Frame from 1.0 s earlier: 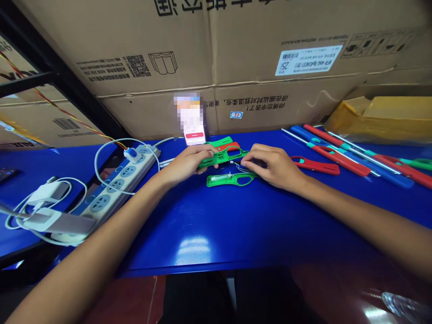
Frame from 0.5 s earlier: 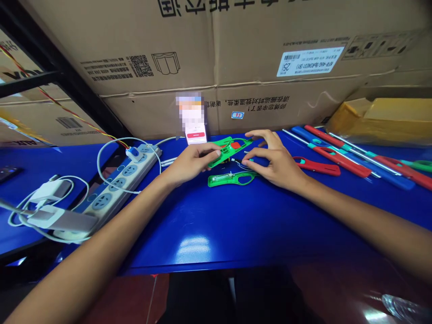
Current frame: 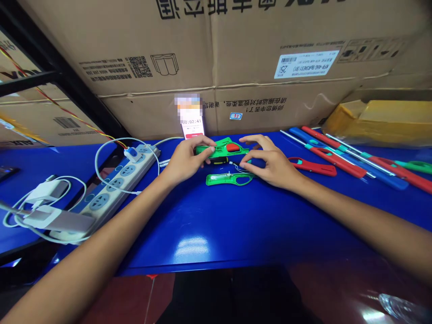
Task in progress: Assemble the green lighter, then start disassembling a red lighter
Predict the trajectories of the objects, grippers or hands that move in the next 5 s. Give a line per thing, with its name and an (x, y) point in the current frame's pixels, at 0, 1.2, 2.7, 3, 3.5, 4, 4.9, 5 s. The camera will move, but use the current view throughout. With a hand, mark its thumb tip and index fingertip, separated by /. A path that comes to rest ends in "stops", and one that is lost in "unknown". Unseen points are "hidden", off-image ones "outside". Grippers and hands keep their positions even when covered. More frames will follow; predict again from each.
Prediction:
green lighter shell half: (223, 149) (224, 160) (226, 161) (226, 161) (227, 162) (229, 162) (232, 163) (235, 165)
left hand: (216, 150)/(216, 149) (225, 160)/(227, 158) (225, 160)/(227, 158) (228, 162)/(230, 159) (234, 164)/(236, 160) (235, 164)/(236, 161) (229, 168)/(235, 163) (228, 170)/(234, 165)
right hand: (242, 164)/(242, 168) (244, 160)/(243, 165) (245, 161)/(243, 165) (244, 160)/(242, 163) (241, 164)/(243, 168) (240, 166)/(244, 158) (243, 166)/(242, 166) (244, 168)/(242, 167)

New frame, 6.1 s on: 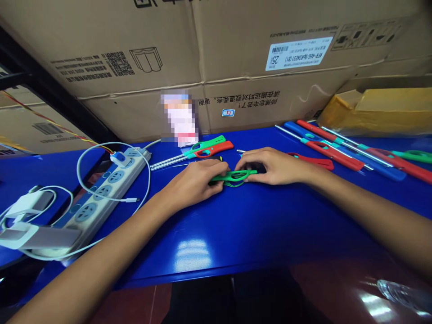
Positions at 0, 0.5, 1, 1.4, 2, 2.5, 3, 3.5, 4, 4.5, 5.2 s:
green lighter shell half: (232, 176) (232, 176) (232, 177) (231, 175) (230, 174) (223, 167) stops
small teal lighter trigger: hidden hidden hidden (244, 159) (247, 156) (244, 163) (239, 172) (243, 164) (240, 164) stops
left hand: (220, 182)/(227, 181) (223, 182)/(227, 180) (223, 183)/(226, 181) (224, 181)/(225, 179) (225, 179)/(223, 177) (224, 173)/(221, 170) (226, 171)/(221, 168) (227, 170)/(220, 167) (227, 171)/(219, 168) (228, 172)/(221, 169) (230, 173)/(224, 171)
right hand: (245, 179)/(237, 176) (247, 179)/(238, 177) (245, 183)/(237, 177) (249, 156)/(245, 155) (245, 155)/(246, 154) (241, 164)/(236, 158) (233, 176)/(243, 163) (239, 170)/(241, 161) (239, 169)/(242, 164) (239, 174)/(245, 163) (239, 174)/(238, 166)

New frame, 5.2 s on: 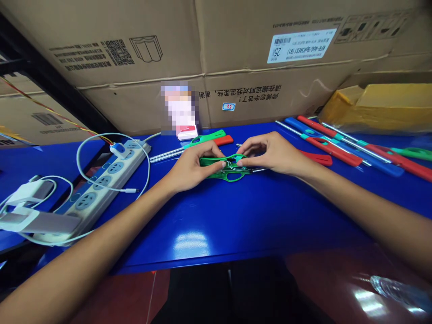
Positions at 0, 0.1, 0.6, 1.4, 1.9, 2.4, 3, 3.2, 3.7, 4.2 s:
right hand: (238, 166)/(237, 158) (238, 165)/(237, 158) (238, 168)/(237, 161) (235, 168)/(234, 166) (232, 161)/(232, 159) (230, 161)/(236, 153) (237, 159)/(236, 157) (238, 162)/(243, 152) (234, 164)/(232, 155) (231, 165)/(232, 153)

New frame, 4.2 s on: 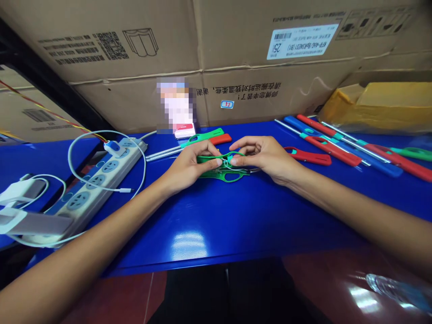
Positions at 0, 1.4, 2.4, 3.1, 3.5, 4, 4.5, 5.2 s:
left hand: (226, 162)/(219, 161) (224, 159)/(216, 159) (223, 159)/(215, 158) (221, 156)/(214, 155) stops
right hand: (228, 164)/(230, 151) (233, 156)/(233, 148) (239, 161)/(234, 160) (236, 162)/(231, 158) (234, 161)/(233, 158) (233, 161)/(229, 158) (232, 159)/(231, 160) (231, 155)/(231, 158)

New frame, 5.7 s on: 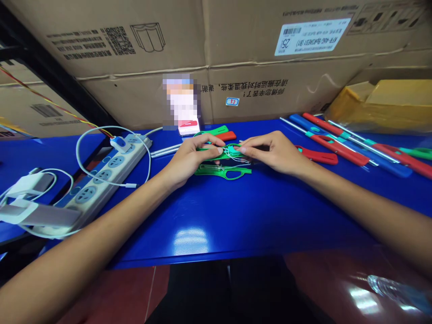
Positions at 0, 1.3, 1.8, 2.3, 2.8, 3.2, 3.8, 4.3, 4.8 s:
right hand: (240, 152)/(239, 159) (242, 155)/(234, 156) (242, 155)/(234, 157) (243, 154)/(233, 158) (241, 155)/(229, 157) (243, 155)/(232, 155) (241, 158)/(226, 160) stops

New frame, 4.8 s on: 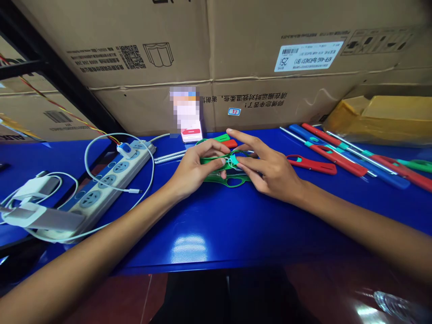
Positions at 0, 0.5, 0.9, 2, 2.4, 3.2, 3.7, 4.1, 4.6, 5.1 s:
green lighter shell half: (223, 161) (222, 157) (223, 158) (224, 163) (224, 164) (227, 163) (228, 164) (229, 163) (232, 173) (230, 176)
left hand: (231, 161)/(229, 155) (230, 161)/(230, 153) (228, 159)/(230, 153) (228, 169)/(231, 162) (224, 170)/(232, 163) (232, 169)/(232, 164) (231, 170)/(230, 164) (231, 169)/(230, 166) (229, 175)/(227, 173) (227, 178)/(224, 179)
right hand: (242, 167)/(226, 169) (242, 164)/(227, 166) (244, 164)/(232, 164) (239, 169)/(239, 170) (240, 169)/(244, 167) (238, 171)/(240, 161) (240, 168)/(241, 163) (237, 169)/(241, 165) (243, 173)/(242, 174) (240, 179)/(237, 178)

